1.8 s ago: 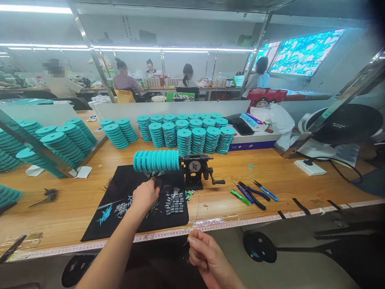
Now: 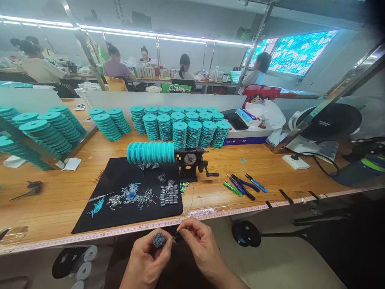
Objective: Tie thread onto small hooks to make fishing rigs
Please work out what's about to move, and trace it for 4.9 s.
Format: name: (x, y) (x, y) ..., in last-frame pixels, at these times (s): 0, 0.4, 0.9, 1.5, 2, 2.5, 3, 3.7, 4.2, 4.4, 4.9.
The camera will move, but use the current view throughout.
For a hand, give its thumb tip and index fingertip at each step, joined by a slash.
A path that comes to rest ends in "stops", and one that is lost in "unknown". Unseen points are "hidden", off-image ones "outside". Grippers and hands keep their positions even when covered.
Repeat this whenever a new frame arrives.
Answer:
bundle of small dark gray rig parts: (159, 240) (163, 250) (158, 235) (158, 233) (159, 233) (158, 234) (159, 234) stops
right hand: (181, 228)/(178, 234) (181, 229)/(178, 235) (181, 228)/(178, 236) (179, 228)/(177, 237) (176, 235)/(173, 243) (180, 232)/(177, 239) (180, 232)/(178, 240) (179, 232)/(177, 241) (179, 236)/(175, 241) stops

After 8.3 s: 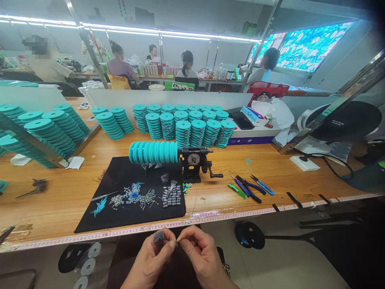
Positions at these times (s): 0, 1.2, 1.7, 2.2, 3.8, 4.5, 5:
bundle of small dark gray rig parts: (159, 237) (153, 238) (145, 230) (137, 222) hidden hidden hidden
thin fishing line: (193, 214) hidden hidden hidden (197, 207) (195, 208) (195, 211)

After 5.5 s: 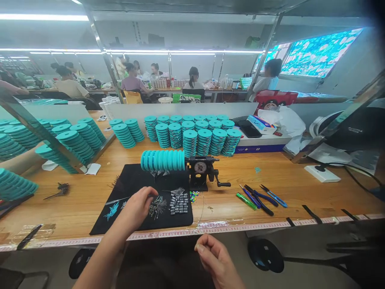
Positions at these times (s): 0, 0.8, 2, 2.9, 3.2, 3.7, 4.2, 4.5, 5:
bundle of line stoppers on thin wire loops: hidden (175, 227) (172, 250) (176, 250) (177, 250) (172, 246) stops
left hand: (151, 198)/(158, 197) (172, 228)/(171, 234) (174, 250)/(174, 257) (175, 252)/(174, 253) (178, 252)/(172, 250) (175, 245)/(171, 257) stops
right hand: (197, 243)/(197, 252) (196, 238)/(197, 248) (181, 242)/(181, 251) (180, 240)/(180, 249) (179, 239)/(180, 248) (179, 239)/(179, 246) (177, 241)/(175, 246) (178, 240)/(176, 246) (176, 244)/(175, 249)

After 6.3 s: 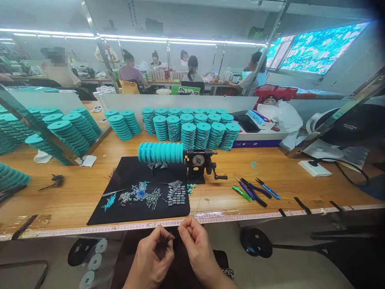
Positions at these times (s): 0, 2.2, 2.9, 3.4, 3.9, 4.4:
thin fishing line: (196, 211) (188, 227) (191, 220) (194, 215) stops
tiny metal rig fitting: hidden hidden (138, 201) (138, 202) (166, 240) (170, 244)
left hand: (177, 243)/(173, 246) (120, 258)/(120, 257) (136, 204)/(140, 206) (140, 206)/(140, 208) (164, 240)/(167, 242) (168, 242)/(171, 244)
right hand: (180, 226)/(181, 234) (188, 235)/(189, 241) (175, 252)/(183, 258) (176, 252)/(183, 258) (173, 252)/(176, 257) (177, 255)/(178, 260)

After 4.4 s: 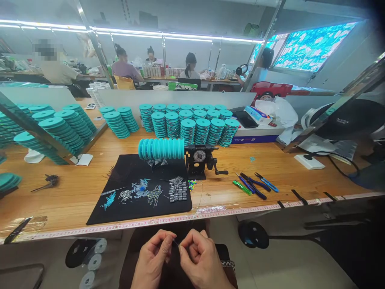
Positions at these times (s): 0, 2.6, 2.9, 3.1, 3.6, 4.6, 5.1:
thin fishing line: (198, 210) (203, 210) (202, 210) (202, 211) (203, 212) (206, 208) (200, 208)
blue thread snips: (266, 182) (254, 184) (220, 244) (221, 250) (236, 199) (236, 192) (236, 192)
left hand: (173, 237)/(176, 240) (191, 240)/(190, 249) (200, 251)/(197, 259) unknown
right hand: (182, 250)/(184, 255) (257, 185)/(248, 185) (220, 241)/(218, 258) (221, 246)/(221, 264) (235, 204)/(231, 197) (213, 220)/(216, 228) (202, 228)/(204, 235)

